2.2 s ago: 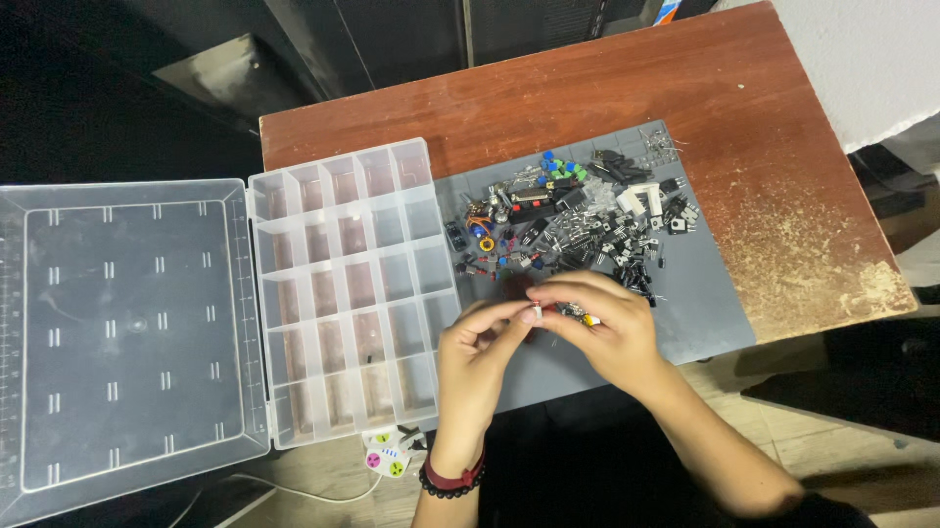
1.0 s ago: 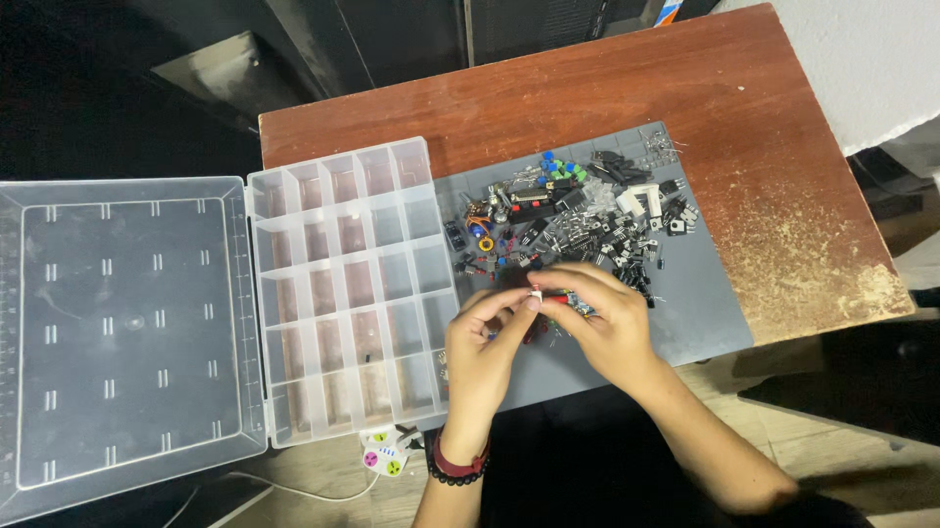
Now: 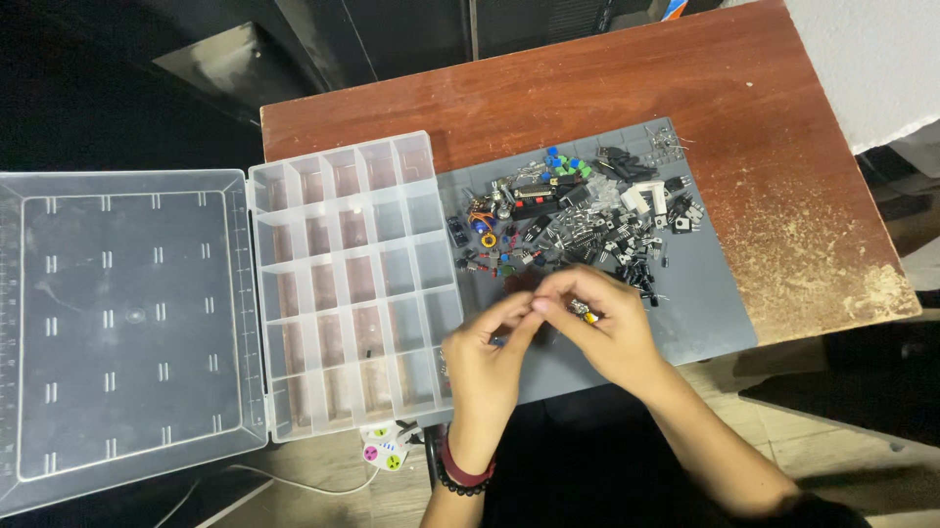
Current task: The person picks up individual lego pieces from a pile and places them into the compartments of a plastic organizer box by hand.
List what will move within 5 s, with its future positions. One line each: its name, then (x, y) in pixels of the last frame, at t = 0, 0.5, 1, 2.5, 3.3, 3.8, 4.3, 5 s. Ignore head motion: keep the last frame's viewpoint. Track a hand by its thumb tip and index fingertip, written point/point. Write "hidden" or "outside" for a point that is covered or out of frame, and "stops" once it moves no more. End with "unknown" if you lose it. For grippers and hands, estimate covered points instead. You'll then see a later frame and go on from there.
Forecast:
small white and metal switch with red cap: (532, 304) (526, 309) (446, 365) hidden hidden hidden hidden hidden
small white and metal switch with red cap: hidden hidden hidden (517, 293) (528, 301) (535, 306) stops
left hand: (539, 313)/(534, 294) (519, 316)/(516, 299) (458, 381)/(439, 357) (514, 304)/(516, 280) (537, 312)/(538, 310) (534, 303)/(541, 297) stops
right hand: (541, 303)/(542, 301) (525, 326)/(531, 314) (522, 304)/(522, 301) (529, 291)/(522, 282) (527, 334)/(524, 299) (533, 316)/(530, 290) stops

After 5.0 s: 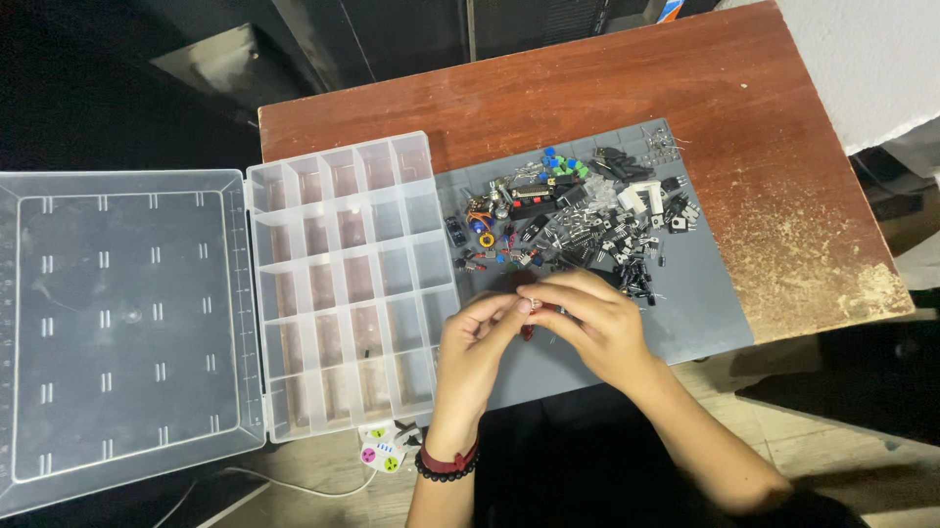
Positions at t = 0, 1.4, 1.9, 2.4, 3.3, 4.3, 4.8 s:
left hand: (530, 301)/(533, 294) (531, 305)/(529, 299) (531, 303)/(539, 296) (535, 310)/(544, 296) (524, 308)/(535, 297) (546, 322)/(540, 308) (534, 306)/(540, 292)

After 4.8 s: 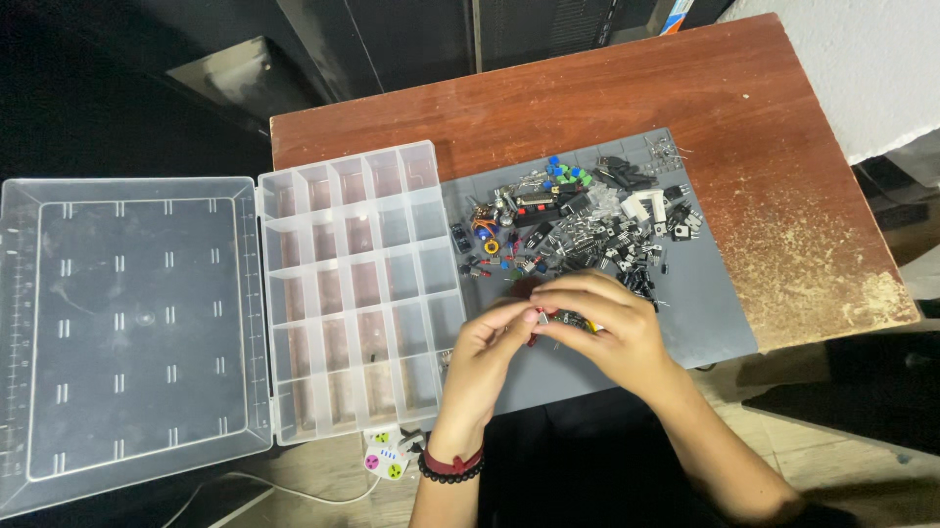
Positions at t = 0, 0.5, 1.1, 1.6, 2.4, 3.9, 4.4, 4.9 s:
small white and metal switch with red cap: (540, 317) (545, 310) hidden hidden (545, 320) (453, 369) hidden hidden
left hand: (537, 311)/(543, 297) (550, 315)/(542, 300) (555, 317)/(548, 302) (546, 321)/(562, 310) (553, 332)/(559, 320) (451, 380)/(446, 354) (465, 358)/(461, 333) (504, 324)/(501, 296)
right hand: (537, 319)/(535, 303) (542, 314)/(542, 303) (542, 310)/(537, 297) (541, 323)/(541, 303) (545, 327)/(546, 308) (521, 291)/(512, 283) (480, 287)/(473, 268) (522, 291)/(509, 273)

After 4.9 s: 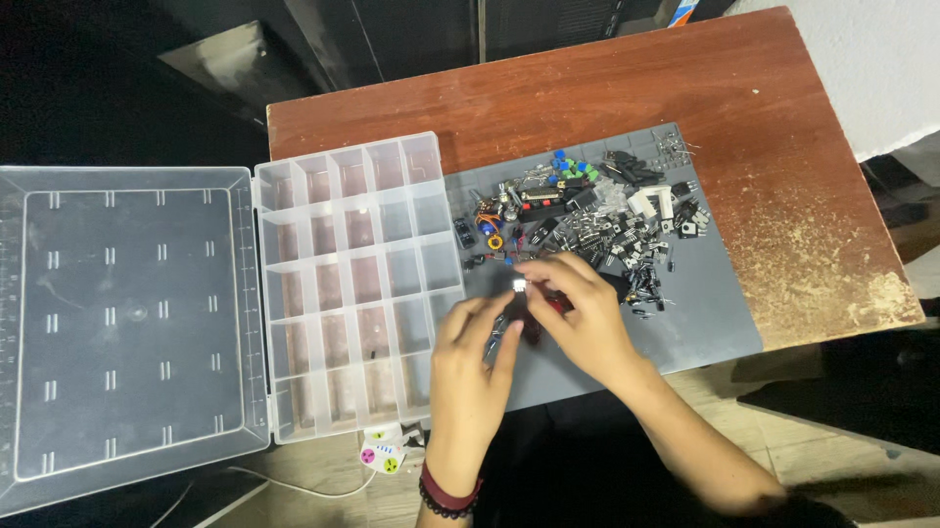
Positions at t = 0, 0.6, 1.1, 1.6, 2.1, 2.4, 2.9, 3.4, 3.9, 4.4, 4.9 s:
small white and metal switch with red cap: (519, 285) (542, 282) (539, 278) (542, 282) (556, 276) (555, 277) (562, 275) hidden hidden hidden hidden
left hand: (513, 322)/(510, 293) (535, 289)/(542, 270) (535, 292)/(531, 278) (532, 294)/(536, 282) (538, 290)/(541, 276) (539, 290)/(541, 275) (545, 295)/(545, 272) (554, 302)/(561, 269) (545, 303)/(559, 278) stops
right hand: (531, 288)/(518, 270) (551, 287)/(547, 262) (538, 296)/(539, 262) (534, 304)/(536, 268) (549, 286)/(555, 258) (550, 288)/(557, 262) (551, 285)/(559, 259) (548, 292)/(550, 267) (548, 305)/(544, 281) stops

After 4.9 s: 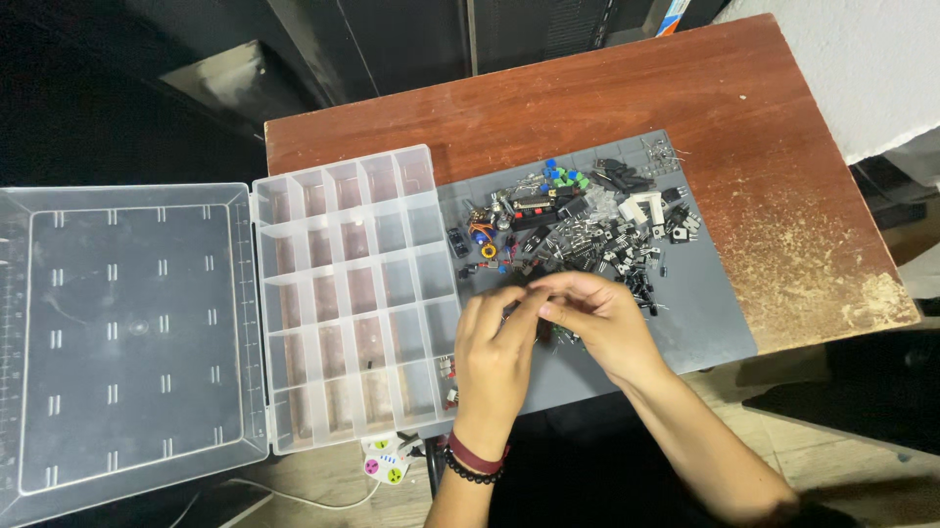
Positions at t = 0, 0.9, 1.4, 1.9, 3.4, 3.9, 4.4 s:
small white and metal switch with red cap: hidden (525, 298) (549, 306) (547, 311) (559, 329) stops
left hand: (531, 309)/(543, 286) (510, 298)/(522, 284) (546, 319)/(552, 308) (546, 322)/(550, 308) (551, 333)/(567, 322) (552, 330)/(562, 323) (555, 327)/(564, 313)
right hand: (538, 308)/(531, 287) (538, 318)/(535, 285) (558, 304)/(546, 286) (546, 326)/(538, 297) (551, 339)/(547, 313) (554, 338)/(547, 312) (555, 348)/(547, 307)

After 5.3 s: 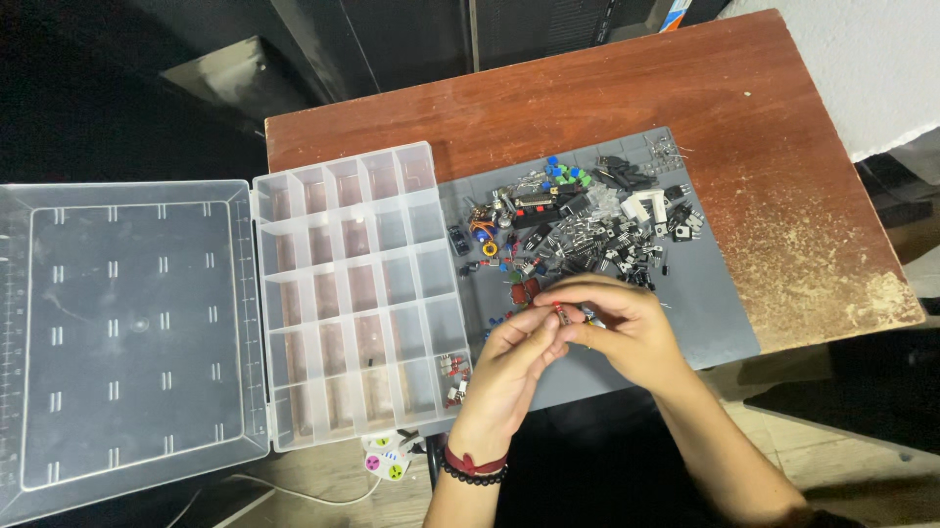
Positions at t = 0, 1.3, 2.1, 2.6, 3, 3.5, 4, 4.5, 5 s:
small white and metal switch with red cap: (560, 314) (559, 316) (554, 317) (547, 318) (546, 313) (543, 315) (541, 322) (439, 382) hidden
left hand: (556, 322)/(574, 315) (553, 324)/(574, 317) (546, 322)/(557, 317) (533, 301)/(545, 312) (535, 304)/(555, 299) (533, 309)/(553, 304) (531, 319)/(545, 314) (453, 386)/(449, 378) (453, 389)/(449, 362)
right hand: (555, 331)/(545, 301) (561, 333)/(541, 312) (550, 329)/(544, 312) (549, 327)/(541, 307) (543, 328)/(553, 290) (545, 332)/(554, 297) (539, 350)/(553, 301) (549, 289)/(546, 284) (520, 287)/(519, 283)

